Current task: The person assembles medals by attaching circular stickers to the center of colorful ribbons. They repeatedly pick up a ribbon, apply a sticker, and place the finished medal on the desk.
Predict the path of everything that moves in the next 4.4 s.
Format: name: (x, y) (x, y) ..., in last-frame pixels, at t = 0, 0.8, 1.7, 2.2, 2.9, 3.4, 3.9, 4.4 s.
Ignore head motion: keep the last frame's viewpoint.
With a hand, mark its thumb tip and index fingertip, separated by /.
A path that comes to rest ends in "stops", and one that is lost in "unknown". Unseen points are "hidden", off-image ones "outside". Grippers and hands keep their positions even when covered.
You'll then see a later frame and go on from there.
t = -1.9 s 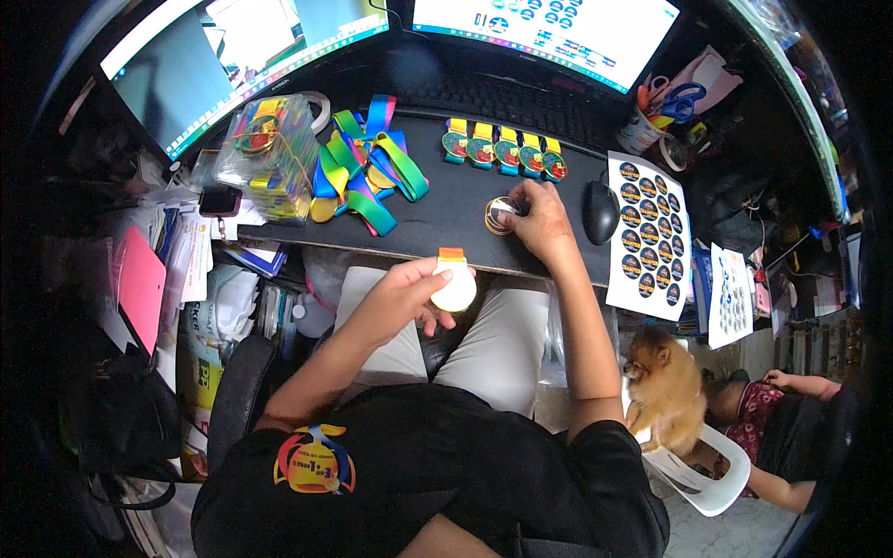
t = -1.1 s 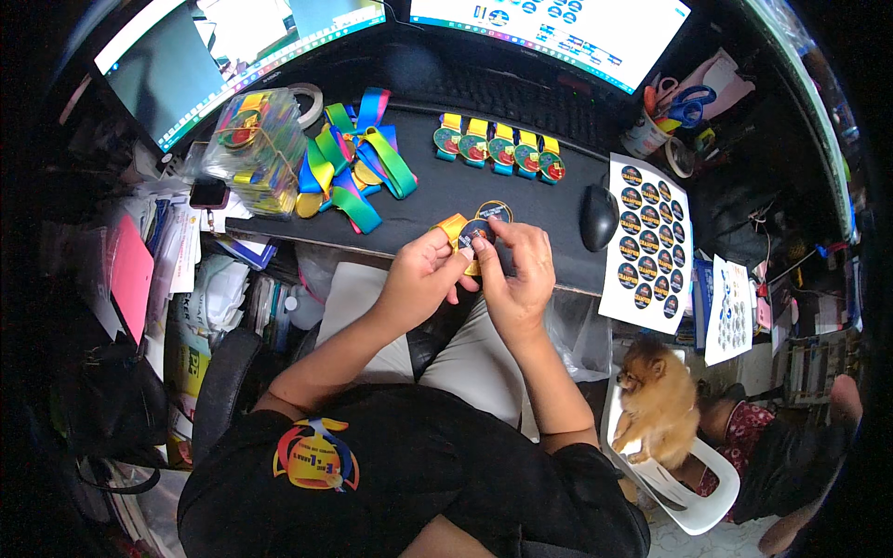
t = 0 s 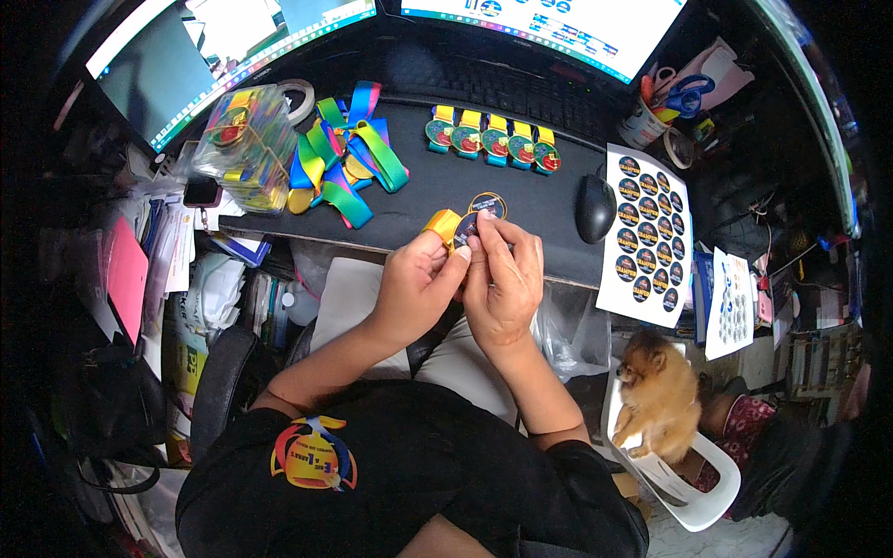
round black printed sticker: (470, 229) (473, 238) (465, 249) (465, 250) (465, 249) (468, 249) (467, 246) (454, 243)
left hand: (466, 252)/(462, 255) (457, 243)/(461, 222) (451, 247)/(463, 222) (448, 245)/(464, 225) (451, 245)/(462, 222) (455, 247)/(464, 222) (449, 252)/(467, 221) (438, 208)/(478, 199)

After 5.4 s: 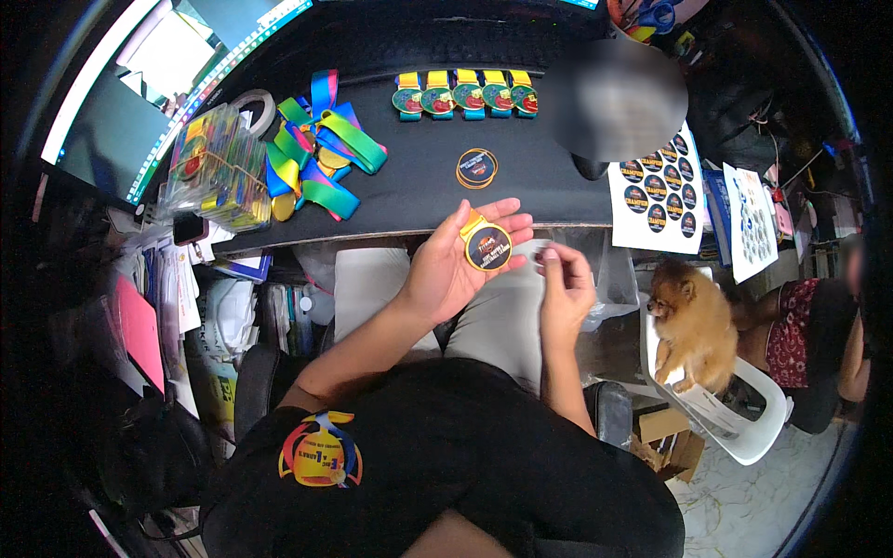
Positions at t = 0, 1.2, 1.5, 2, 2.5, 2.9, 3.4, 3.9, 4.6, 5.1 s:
gold medal with rainbow ribbon: (487, 246) (445, 224) (439, 233) (434, 229) (419, 224) (439, 220) (562, 224) (570, 199) (568, 187) (518, 173)
round black printed sticker: (487, 247) (445, 224) (439, 233) (434, 229) (419, 224) (440, 224) (563, 221) (568, 196) hidden hidden
left hand: (461, 200)/(513, 204) (423, 184)/(465, 193) (425, 187)/(465, 201) (413, 188)/(452, 200) (391, 183)/(433, 192) (419, 202)/(463, 208) (137, 272)/(157, 308) (107, 291)/(122, 304) (95, 319)/(97, 295) (379, 307)/(461, 322)
right hand: (547, 258)/(563, 243) (437, 227)/(462, 200) (461, 246)/(464, 212) (430, 242)/(452, 208) (434, 238)/(430, 197) (424, 238)/(451, 199) (555, 210)/(550, 199) (559, 184)/(554, 177) (557, 185)/(565, 177) (541, 205)/(532, 186)

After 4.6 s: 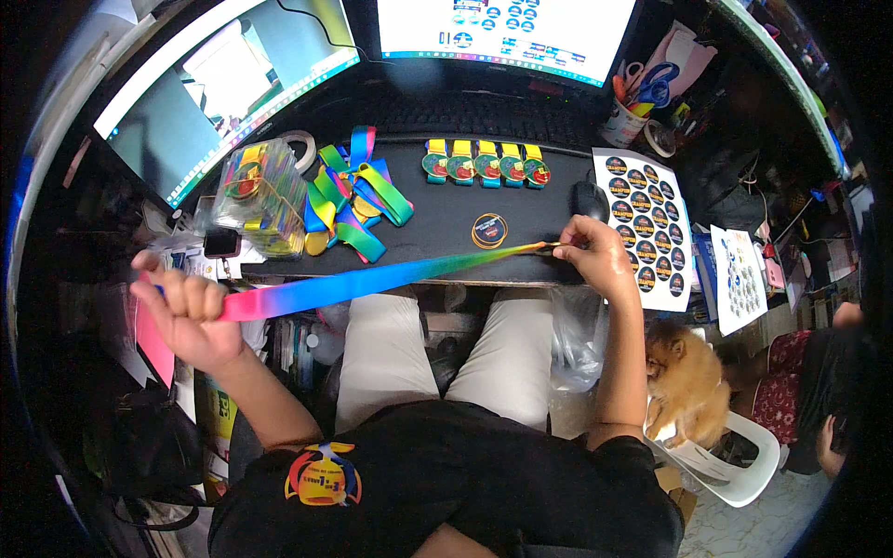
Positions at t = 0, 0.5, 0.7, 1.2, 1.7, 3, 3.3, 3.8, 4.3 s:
gold medal with rainbow ribbon: (564, 247) (524, 235) (526, 238) (531, 237) (531, 236) (525, 237) (522, 238) (493, 254) (471, 257)
round black printed sticker: hidden hidden hidden hidden hidden hidden hidden (492, 254) (472, 257)
left hand: (132, 292)/(142, 271) (409, 326)/(471, 351) (442, 248)/(507, 320) (468, 274)/(523, 310) (492, 361)/(494, 363) (500, 235)/(506, 283) (500, 226)/(512, 280) (496, 240)/(512, 226) (477, 253)/(488, 220)
right hand: (558, 249)/(565, 242) (542, 265)/(535, 248) (510, 315)/(504, 291) (487, 336)/(493, 323) (517, 275)/(529, 274) (511, 269)/(528, 220) (517, 263)/(527, 234) (477, 295)/(487, 277) (483, 258)/(498, 259)

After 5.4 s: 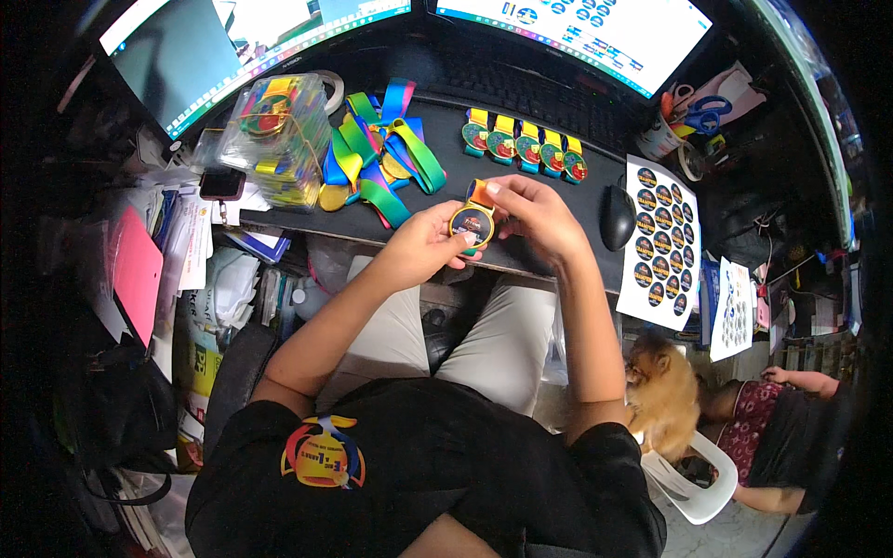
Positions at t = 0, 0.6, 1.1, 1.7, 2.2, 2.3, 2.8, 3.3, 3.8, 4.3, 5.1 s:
gold medal with rainbow ribbon: (472, 226) (464, 199) (468, 183) stops
round black printed sticker: (472, 226) (464, 199) (468, 183) hidden hidden hidden (466, 178) stops
gold medal with rainbow ribbon: (396, 166) (396, 166) (396, 166) (395, 160) (379, 129) (399, 134) (441, 337) (485, 253) (521, 244) (529, 241) (530, 230)
round black printed sticker: (520, 211) (520, 211) hidden hidden hidden hidden (521, 211) (529, 210) (524, 237) (528, 235) (521, 227)
left hand: (477, 237)/(484, 220) (469, 226)/(459, 208) (473, 213)/(461, 200) (450, 213)/(434, 204) (396, 163)/(367, 120) (401, 177)/(389, 145) (444, 333)/(455, 342) (462, 223)/(490, 239) (505, 239)/(516, 231) (519, 253)/(525, 232) (508, 241)/(515, 218)
right hand: (490, 191)/(486, 195) (462, 166)/(475, 170) (472, 176)/(489, 163) (414, 159)/(440, 141) (382, 144)/(403, 137) (399, 168)/(422, 160) (523, 216)/(538, 204) (540, 204)/(547, 193) (535, 231)/(546, 226) (535, 246)/(547, 224) (530, 245)/(553, 213)

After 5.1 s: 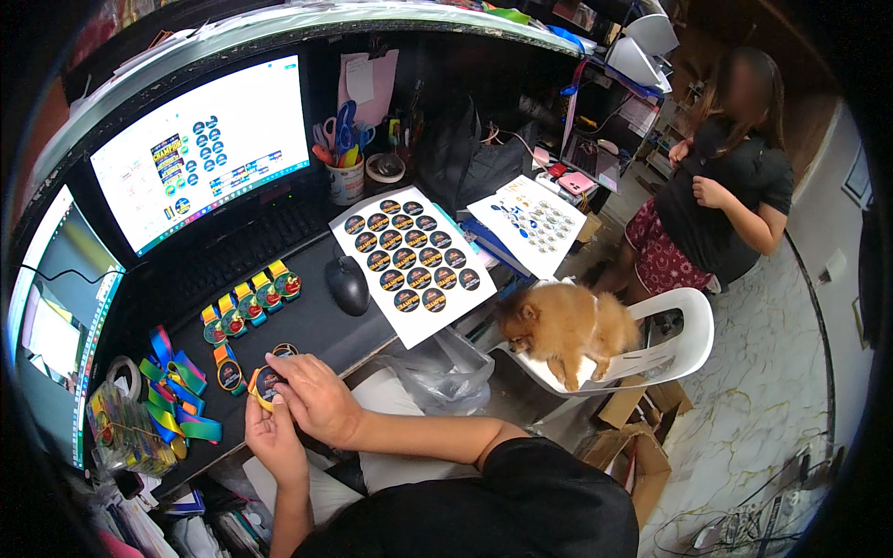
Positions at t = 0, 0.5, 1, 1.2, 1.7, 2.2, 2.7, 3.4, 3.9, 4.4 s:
gold medal with rainbow ribbon: (264, 388) (254, 395) (249, 399) (259, 393) (268, 393) (272, 393) (273, 394) (283, 398) (276, 403) (274, 410)
round black printed sticker: (269, 384) (260, 391) (253, 394) (264, 389) (273, 390) (280, 385) (280, 382) (294, 391) (288, 394) (287, 400)
left hand: (277, 396)/(269, 376) (267, 401)/(261, 381) (264, 407)/(255, 384) (273, 401)/(263, 379) (283, 403)/(271, 380) (294, 399)/(281, 373) (291, 394)/(283, 370) (280, 393)/(287, 371) (270, 398)/(282, 375) (267, 404)/(276, 375)
right hand: (284, 389)/(271, 359) (272, 402)/(260, 366) (269, 408)/(255, 372) (279, 404)/(264, 368) (290, 397)/(276, 364) (298, 391)/(277, 363) (298, 387)/(287, 375) (305, 388)/(288, 352) (299, 384)/(297, 378) (301, 393)/(295, 382)

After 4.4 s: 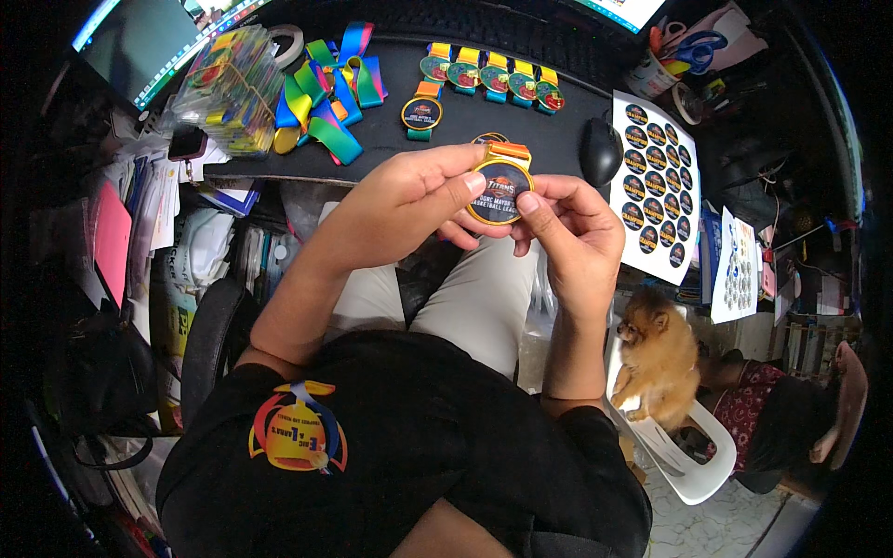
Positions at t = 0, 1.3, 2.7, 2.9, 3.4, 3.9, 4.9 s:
gold medal with rainbow ribbon: (498, 191) (497, 189) (491, 193) (492, 191) (512, 217) (519, 252) (516, 260)
round black printed sticker: (498, 191) (497, 189) (491, 193) (491, 191) (515, 218) (519, 252) (516, 260)
round white sticker backing paper: hidden hidden hidden hidden (507, 228) (538, 245) hidden
left hand: (480, 176)/(502, 158) (480, 173)/(500, 150) (473, 151)/(515, 142) (474, 161)/(503, 137) (500, 207)/(510, 199) (504, 206)/(541, 227) (497, 219)/(532, 237)
right hand: (524, 200)/(522, 183) (523, 196)/(522, 181) (524, 196)/(532, 187) (500, 203)/(504, 200) (523, 240)/(522, 234) (546, 261)/(554, 252) (517, 262)/(525, 242)

